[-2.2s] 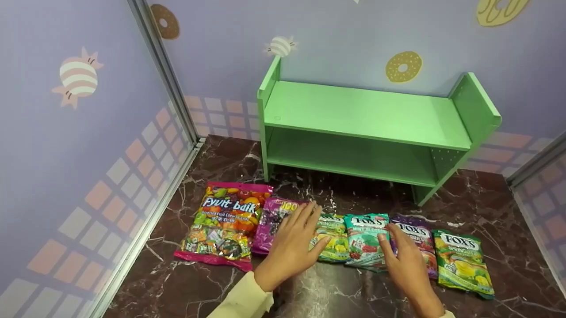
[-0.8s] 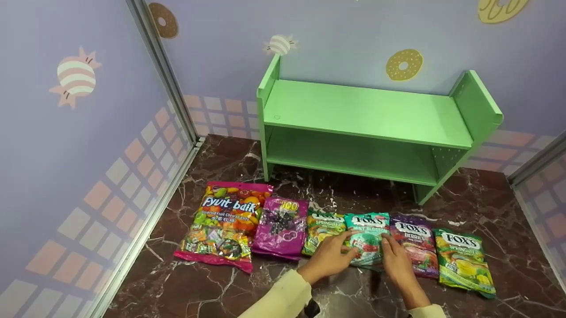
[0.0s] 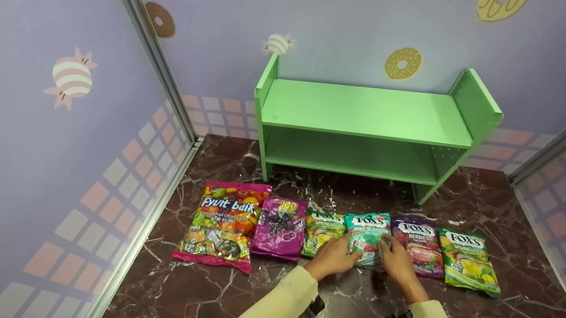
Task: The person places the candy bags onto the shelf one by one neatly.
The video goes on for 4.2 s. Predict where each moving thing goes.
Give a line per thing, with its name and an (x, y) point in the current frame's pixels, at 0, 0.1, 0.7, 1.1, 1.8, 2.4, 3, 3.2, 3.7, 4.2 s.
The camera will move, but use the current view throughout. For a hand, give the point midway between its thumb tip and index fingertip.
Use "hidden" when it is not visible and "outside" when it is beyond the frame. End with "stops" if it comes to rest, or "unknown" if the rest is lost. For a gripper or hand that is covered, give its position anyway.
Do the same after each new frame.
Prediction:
teal Fox's Mint Blossom candy bag: (368, 239) (369, 240) (369, 239) (370, 239) (378, 244) (385, 237) (380, 226) (378, 221) (374, 204) (368, 179)
left hand: (354, 237) (353, 236) (353, 234) (355, 235) (357, 238) (360, 232) (357, 223) (353, 219) (350, 206) (346, 184)
right hand: (379, 234) (379, 234) (381, 233) (385, 230) (386, 234) (396, 226) (390, 214) (387, 210) (383, 207) (377, 203)

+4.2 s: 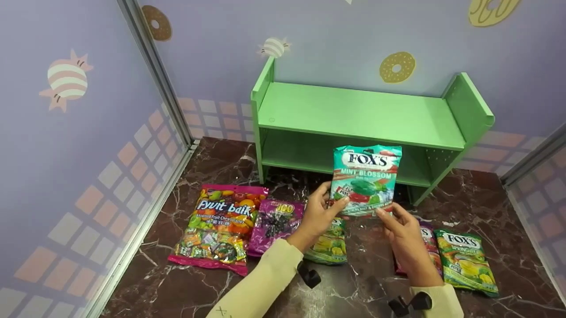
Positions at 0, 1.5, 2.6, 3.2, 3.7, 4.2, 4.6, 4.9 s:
teal Fox's Mint Blossom candy bag: (364, 180) (361, 141) (358, 125) (360, 119) (367, 115) (377, 115) (385, 115) (387, 115)
left hand: (342, 186) (341, 142) (338, 129) (340, 128) (347, 128) (357, 129) (364, 130) (366, 130)
right hand: (373, 204) (379, 153) (377, 138) (375, 132) (383, 130) (394, 129) (401, 129) (403, 129)

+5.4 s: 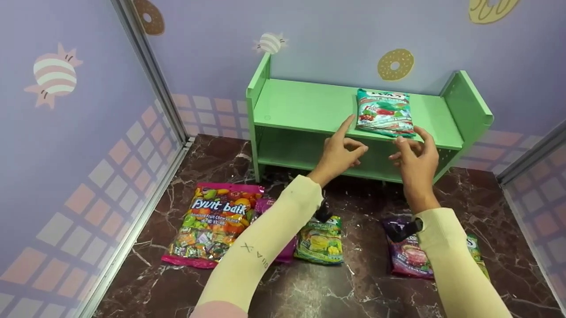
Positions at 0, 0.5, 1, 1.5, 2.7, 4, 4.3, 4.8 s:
left hand: (358, 128) (353, 151) (329, 166) (288, 174) (213, 189) (185, 216) (189, 221) (197, 211)
right hand: (403, 128) (385, 148) (358, 170) (305, 193) (233, 222) (232, 229) stops

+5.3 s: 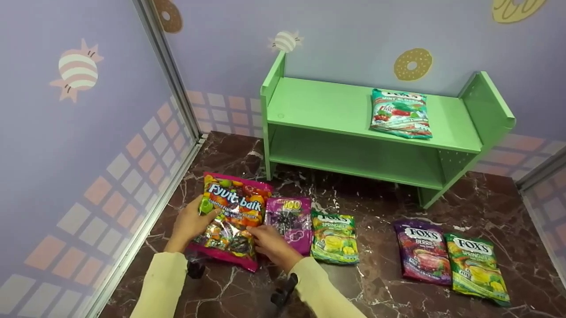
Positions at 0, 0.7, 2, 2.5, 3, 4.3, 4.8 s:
large pink Fruit baik candy bag: (231, 220) (235, 212) (282, 196) (302, 172) (313, 153) (322, 138) (318, 132)
left hand: (209, 197) (225, 190) (264, 185) (277, 168) (284, 142) (292, 107) (324, 145)
right hand: (244, 226) (243, 224) (282, 213) (303, 193) (324, 169) (351, 136) (353, 126)

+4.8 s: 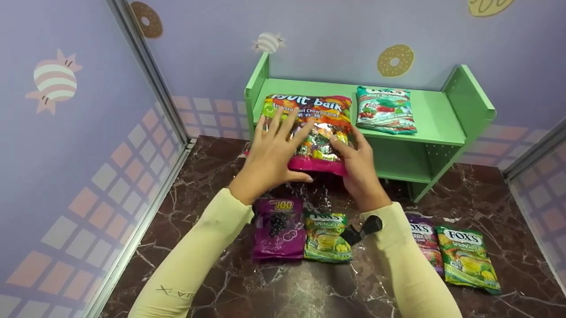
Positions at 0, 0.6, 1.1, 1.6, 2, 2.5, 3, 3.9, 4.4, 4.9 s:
teal Fox's Mint Blossom candy bag: (386, 110) (386, 110) (386, 110) (386, 110) (386, 110) (386, 110) (386, 110) (383, 109) (382, 109) (373, 108)
large pink Fruit baik candy bag: (303, 133) (304, 121) (305, 113) (305, 104) (305, 102) (305, 100) (304, 103) stops
left hand: (310, 145) (311, 132) (311, 122) (309, 115) unknown
right hand: (338, 124) (344, 116) (346, 119) (354, 137) (354, 152) (367, 150) (389, 123) (390, 108) (388, 109) (379, 108)

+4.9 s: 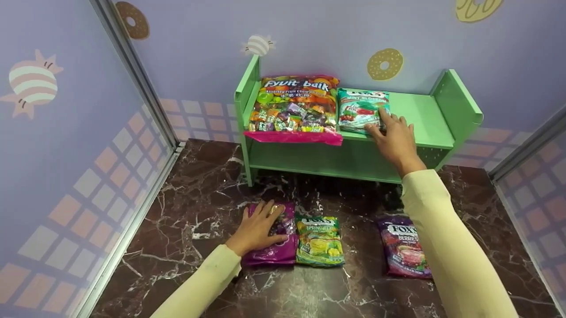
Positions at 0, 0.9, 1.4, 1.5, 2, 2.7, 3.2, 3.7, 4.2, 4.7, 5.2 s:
green and yellow Fox's Spring Tea candy bag: (319, 240) (319, 240) (319, 240) (319, 240) (319, 240) (320, 241) (322, 241) (339, 243) stops
left hand: (282, 218) (287, 211) (294, 203) (294, 203) (301, 207) (311, 232) (311, 243) (330, 244) (335, 233) (327, 233) (324, 232)
right hand: (369, 112) (378, 119) (407, 158) (413, 167) (412, 199) (366, 222) (345, 226) (359, 230) (362, 231) (362, 235) (360, 237)

